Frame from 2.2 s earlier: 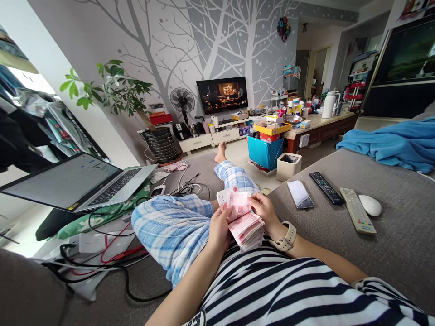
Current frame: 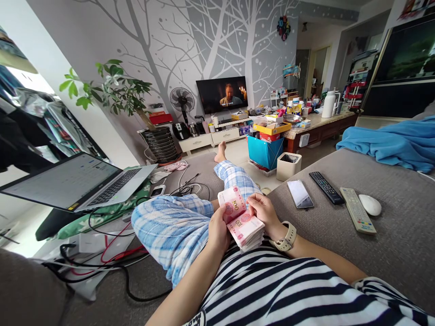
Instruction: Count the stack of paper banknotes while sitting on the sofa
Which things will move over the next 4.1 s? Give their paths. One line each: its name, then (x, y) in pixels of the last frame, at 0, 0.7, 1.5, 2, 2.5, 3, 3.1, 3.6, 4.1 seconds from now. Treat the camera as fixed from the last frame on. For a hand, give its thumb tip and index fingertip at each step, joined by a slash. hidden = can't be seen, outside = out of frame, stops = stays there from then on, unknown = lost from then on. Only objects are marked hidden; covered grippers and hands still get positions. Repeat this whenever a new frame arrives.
stack of paper banknotes: (241, 218) (243, 220) (242, 219) (242, 219) (241, 219) (240, 220) (235, 201) (233, 175) (234, 196)
left hand: (228, 205)/(232, 203) (232, 204)/(233, 208) (231, 204)/(234, 207) (231, 204)/(234, 208) (228, 203)/(234, 204) (217, 190)/(231, 189) (218, 184)/(234, 184) (242, 188)/(237, 175) (237, 192)/(242, 187)
right hand: (247, 198)/(248, 206) (245, 200)/(246, 206) (245, 200)/(248, 203) (244, 198)/(246, 202) (245, 197)/(247, 202) (245, 207)/(240, 203) (245, 199)/(238, 194) (235, 177)/(236, 172) (232, 191)/(232, 187)

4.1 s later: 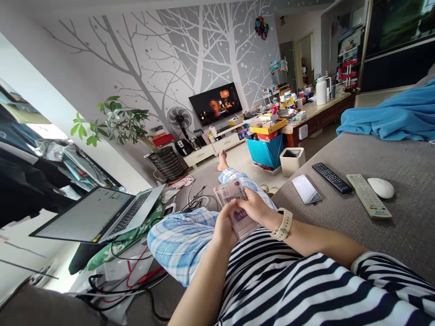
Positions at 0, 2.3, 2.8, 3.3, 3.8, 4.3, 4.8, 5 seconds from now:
stack of paper banknotes: (235, 205) (226, 214) stops
left hand: (237, 200)/(242, 195) (228, 210)/(233, 204) unknown
right hand: (232, 200)/(232, 196) (240, 239)/(235, 226) (243, 246)/(236, 229) (242, 245)/(235, 228) (242, 243)/(234, 227) (241, 245)/(234, 227) (241, 244)/(235, 228) (243, 241)/(236, 229)

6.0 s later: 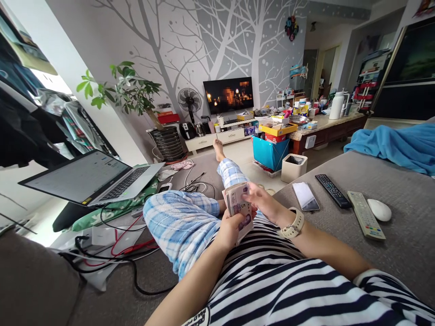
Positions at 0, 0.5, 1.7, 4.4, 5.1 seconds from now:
stack of paper banknotes: (239, 207) (243, 209) (256, 207) (245, 202) (244, 203)
left hand: (247, 217)/(251, 208) (246, 223)/(247, 203) (259, 217)/(262, 229) (246, 206)/(246, 204) (244, 207)/(247, 204)
right hand: (240, 195)/(236, 188) (244, 203)/(238, 198) (257, 196)/(255, 199) (254, 200)/(259, 199) (257, 204)/(255, 207)

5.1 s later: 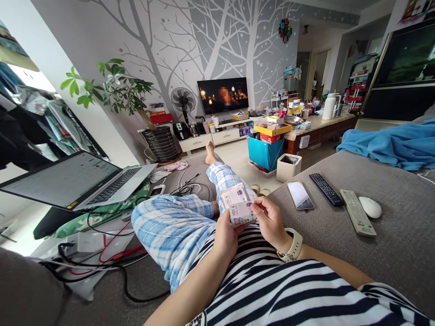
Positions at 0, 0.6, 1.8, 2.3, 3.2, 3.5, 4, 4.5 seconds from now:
stack of paper banknotes: (239, 204) (240, 205) (242, 216) stops
right hand: (252, 205)/(249, 208) (256, 203)/(252, 212) (252, 201)/(253, 207) (255, 201)/(254, 210) (253, 201)/(253, 210) (251, 201)/(254, 200) (253, 199)/(253, 204) (253, 198)/(254, 205)

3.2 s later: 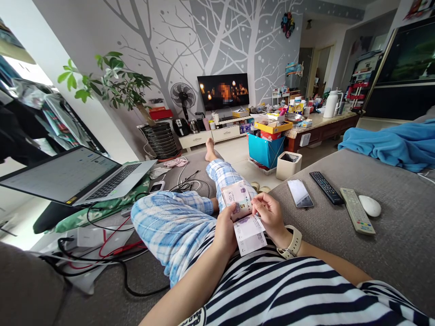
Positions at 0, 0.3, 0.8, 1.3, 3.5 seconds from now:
right hand: (253, 198)/(253, 207) (251, 198)/(254, 197) (253, 196)/(253, 201) stops

